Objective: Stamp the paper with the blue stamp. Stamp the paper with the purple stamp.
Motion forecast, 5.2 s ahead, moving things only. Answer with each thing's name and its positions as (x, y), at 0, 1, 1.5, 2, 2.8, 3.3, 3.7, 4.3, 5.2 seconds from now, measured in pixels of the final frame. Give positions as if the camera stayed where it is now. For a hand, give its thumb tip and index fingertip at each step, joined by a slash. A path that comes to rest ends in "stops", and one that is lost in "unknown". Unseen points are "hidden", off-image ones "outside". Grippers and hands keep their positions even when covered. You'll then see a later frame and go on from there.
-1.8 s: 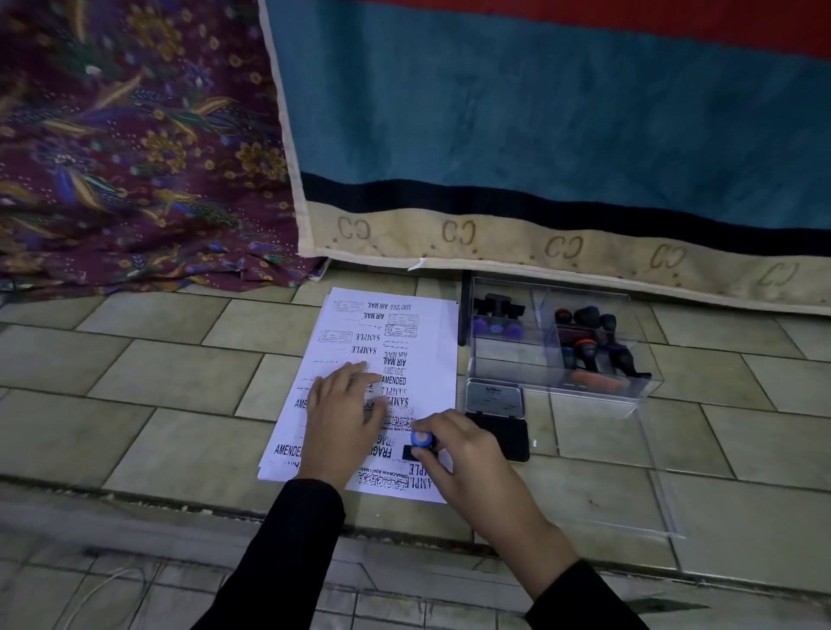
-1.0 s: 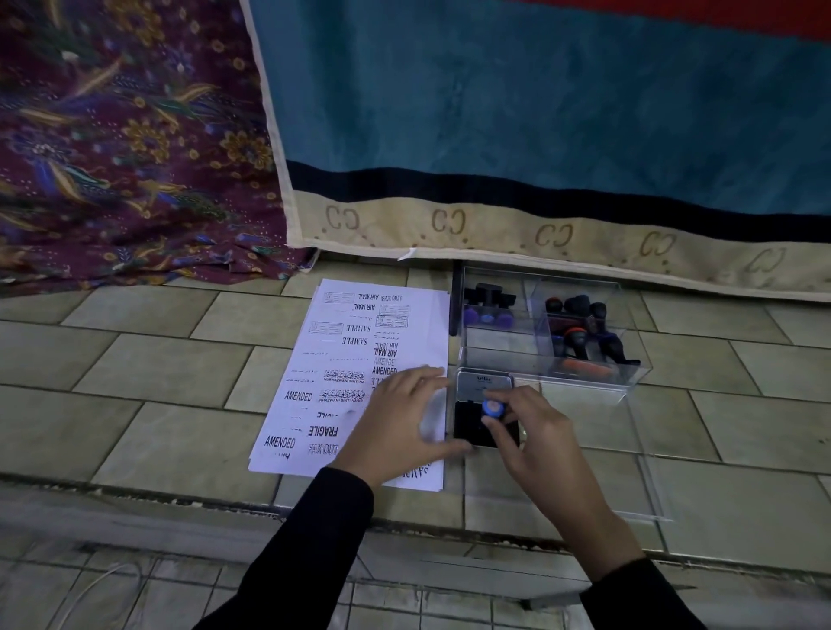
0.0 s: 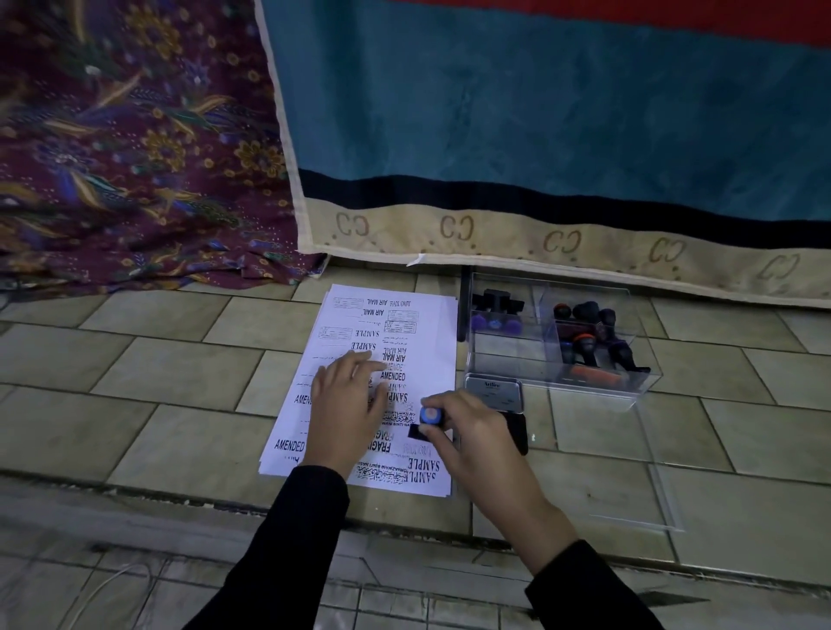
blue-topped rubber stamp: (428, 422) (420, 429) (422, 428) (549, 316) (497, 352) stops
purple-topped rubber stamp: (513, 318) (513, 318) (513, 318) (513, 318) (513, 318) (513, 316) (535, 287) (505, 408) (491, 405)
left hand: (382, 384)/(384, 366) (380, 387)/(383, 371) (380, 387)/(383, 372) (382, 387)/(384, 371) (383, 386)/(386, 373) (380, 386)/(385, 374) (383, 387)/(384, 371) (382, 388)/(383, 372) (440, 398)/(434, 367)
right hand: (422, 424)/(422, 408) (416, 433)/(416, 425) (418, 431)/(418, 418) (552, 304)/(563, 293) (531, 293)/(530, 302) (520, 303)/(522, 303) (529, 282)/(542, 266) (491, 421)/(487, 393) (479, 407)/(478, 387)

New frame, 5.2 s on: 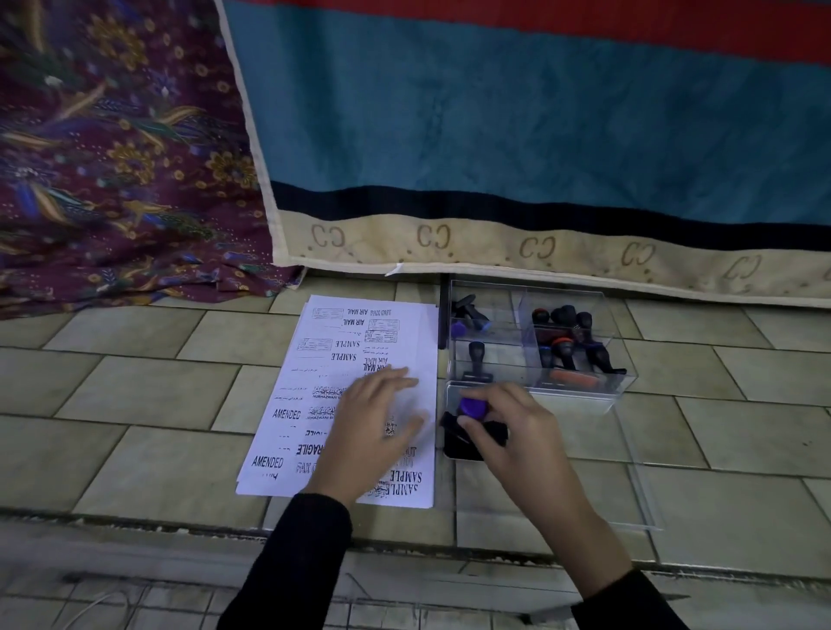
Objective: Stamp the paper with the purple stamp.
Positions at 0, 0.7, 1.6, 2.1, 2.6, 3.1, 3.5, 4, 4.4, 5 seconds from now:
purple-topped rubber stamp: (469, 414) (406, 428) (487, 422) (479, 427) (434, 408) (414, 413) (415, 414) (415, 420) (511, 318) (502, 350)
left hand: (420, 409)/(414, 377) (353, 404)/(363, 386) (390, 402)/(382, 378) (469, 460)/(450, 398) (360, 392)/(370, 374) (356, 398)/(365, 382) stops
right hand: (459, 416)/(457, 396) (400, 429)/(391, 407) (477, 423)/(473, 401) (474, 433)/(464, 407) (433, 410)/(427, 386) (411, 411)/(403, 386) (408, 417)/(400, 392) (412, 424)/(407, 396) (514, 312)/(520, 297) (504, 331)/(508, 336)

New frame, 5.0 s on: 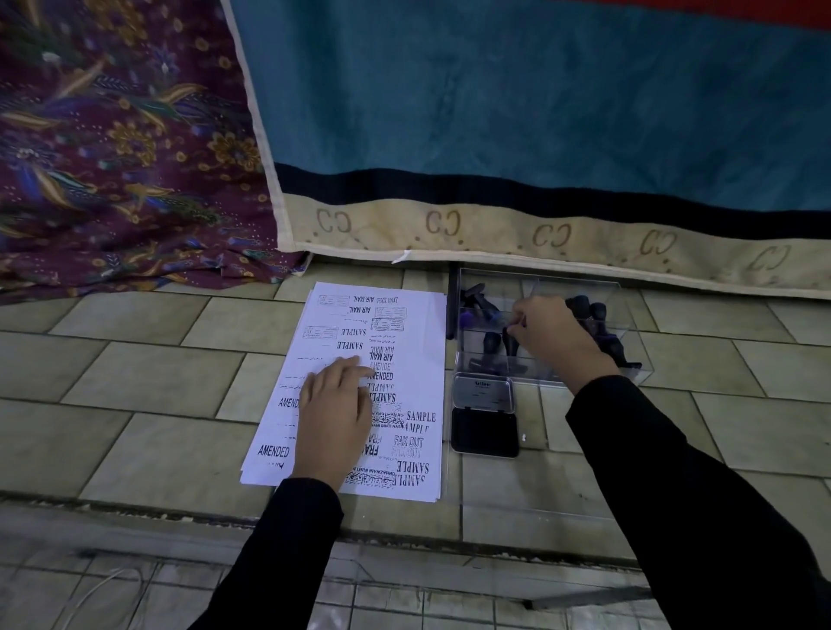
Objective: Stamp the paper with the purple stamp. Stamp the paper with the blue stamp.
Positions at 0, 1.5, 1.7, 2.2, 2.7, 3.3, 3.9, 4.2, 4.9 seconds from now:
blue-topped rubber stamp: (483, 304) (488, 357) (487, 399) (481, 418) (434, 379) (419, 393) (494, 414) (485, 426) (473, 379)
left hand: (361, 390)/(373, 373) (476, 449)/(456, 386) (476, 451)/(458, 393) (476, 453)/(457, 393) (361, 377)/(372, 362) (364, 389)/(373, 371) (377, 388)/(380, 365) (482, 457)/(466, 388) (399, 376)/(398, 356)
right hand: (515, 322)/(518, 327) (496, 364)/(490, 340) (489, 406)/(486, 382) (481, 429)/(469, 409) (432, 379)/(424, 359) (418, 390)/(409, 376) (487, 415)/(487, 403) (481, 431)/(475, 413) (469, 380)/(470, 363)

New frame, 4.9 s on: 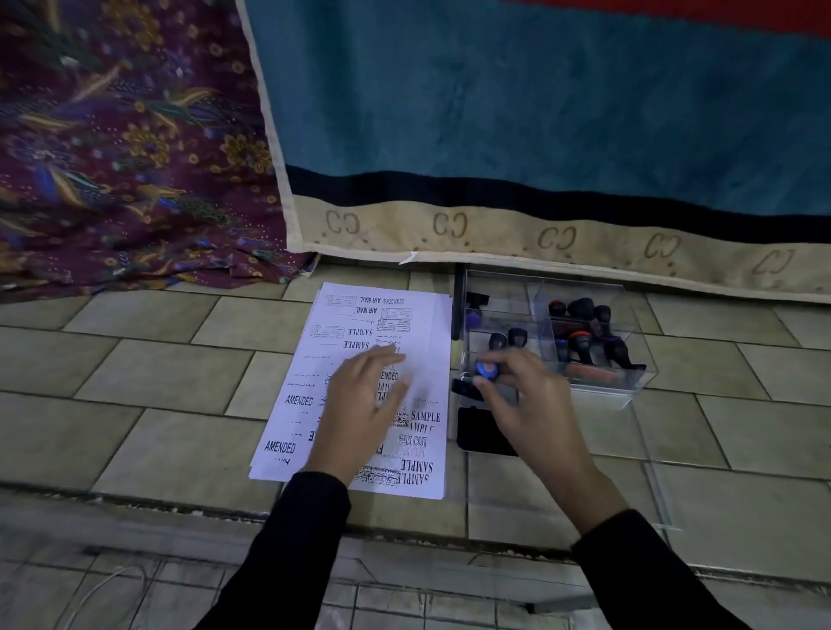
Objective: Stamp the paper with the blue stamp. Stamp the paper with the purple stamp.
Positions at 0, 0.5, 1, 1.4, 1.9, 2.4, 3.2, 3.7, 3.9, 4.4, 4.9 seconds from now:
blue-topped rubber stamp: (479, 378) (424, 379) (418, 381) (422, 381) (507, 323) (511, 330) (517, 342) stops
purple-topped rubber stamp: (474, 310) (474, 310) (474, 310) (474, 310) (474, 310) (474, 310) (484, 280) (495, 382) (496, 408) (492, 412) (419, 363)
left hand: (406, 375)/(404, 355) (382, 384)/(384, 366) (382, 385)/(383, 367) (382, 385)/(382, 367) (382, 384)/(384, 367) (382, 385)/(384, 369) (382, 385)/(385, 368) (452, 417)/(439, 377) (485, 447)/(463, 384) (478, 426)/(460, 382) (374, 376)/(377, 355)
right hand: (476, 379)/(477, 363) (424, 375)/(419, 360) (418, 379)/(417, 368) (421, 380)/(416, 362) (503, 318)/(504, 312) (488, 288)/(494, 298) (487, 284)/(495, 297) (483, 389)/(485, 365) (487, 418)/(479, 388) (486, 422)/(475, 391) (416, 364)/(412, 339)

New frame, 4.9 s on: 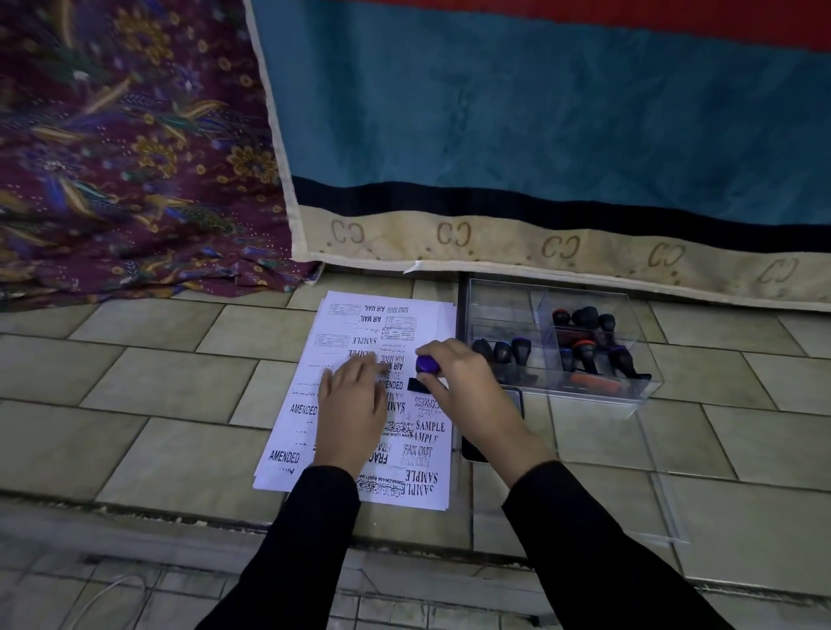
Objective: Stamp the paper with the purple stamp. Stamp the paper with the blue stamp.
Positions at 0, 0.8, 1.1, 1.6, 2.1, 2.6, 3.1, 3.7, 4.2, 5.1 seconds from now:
purple-topped rubber stamp: (425, 373) (509, 369) (498, 422) (491, 424) (440, 366) (423, 368) (423, 367) (521, 332) (525, 339) (535, 351)
left hand: (379, 384)/(381, 363) (378, 376)/(386, 362) (438, 405)/(444, 387) (456, 415)/(452, 394) (377, 377)/(386, 360) stops
right hand: (421, 372)/(417, 348) (506, 370)/(506, 347) (487, 427)/(487, 404) (483, 432)/(482, 414) (436, 364)/(436, 343) (420, 364)/(417, 346) (421, 362)/(419, 349) (521, 320)/(524, 311) (524, 333)/(526, 327) (569, 313)/(585, 318)

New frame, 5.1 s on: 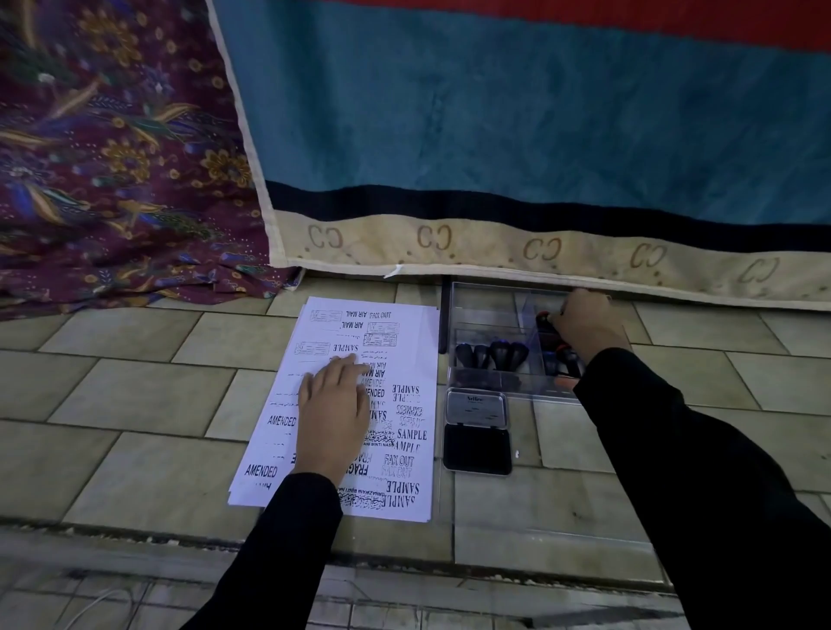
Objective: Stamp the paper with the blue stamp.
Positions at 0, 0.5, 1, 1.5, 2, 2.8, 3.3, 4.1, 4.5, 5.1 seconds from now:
dark blue-topped rubber stamp: (572, 307) (574, 299) (478, 393) (479, 436) (479, 415) (402, 367) (471, 376) (471, 450) (452, 387) (403, 357)
left hand: (358, 385)/(368, 368) (358, 387)/(367, 369) (359, 385)/(369, 369) (439, 440)/(433, 404) (425, 414)/(422, 391) (360, 376)/(367, 360) (360, 379)/(369, 364) (432, 434)/(421, 403) (366, 377)/(371, 363) (364, 375)/(369, 357)
right hand: (552, 315)/(569, 320) (581, 281)/(573, 282) (471, 393)/(476, 374) (472, 442)/(472, 420) (472, 418)/(474, 400) (402, 363)/(400, 350) (471, 374)/(473, 356) (467, 449)/(468, 442) (455, 386)/(461, 376) (404, 352)/(403, 342)

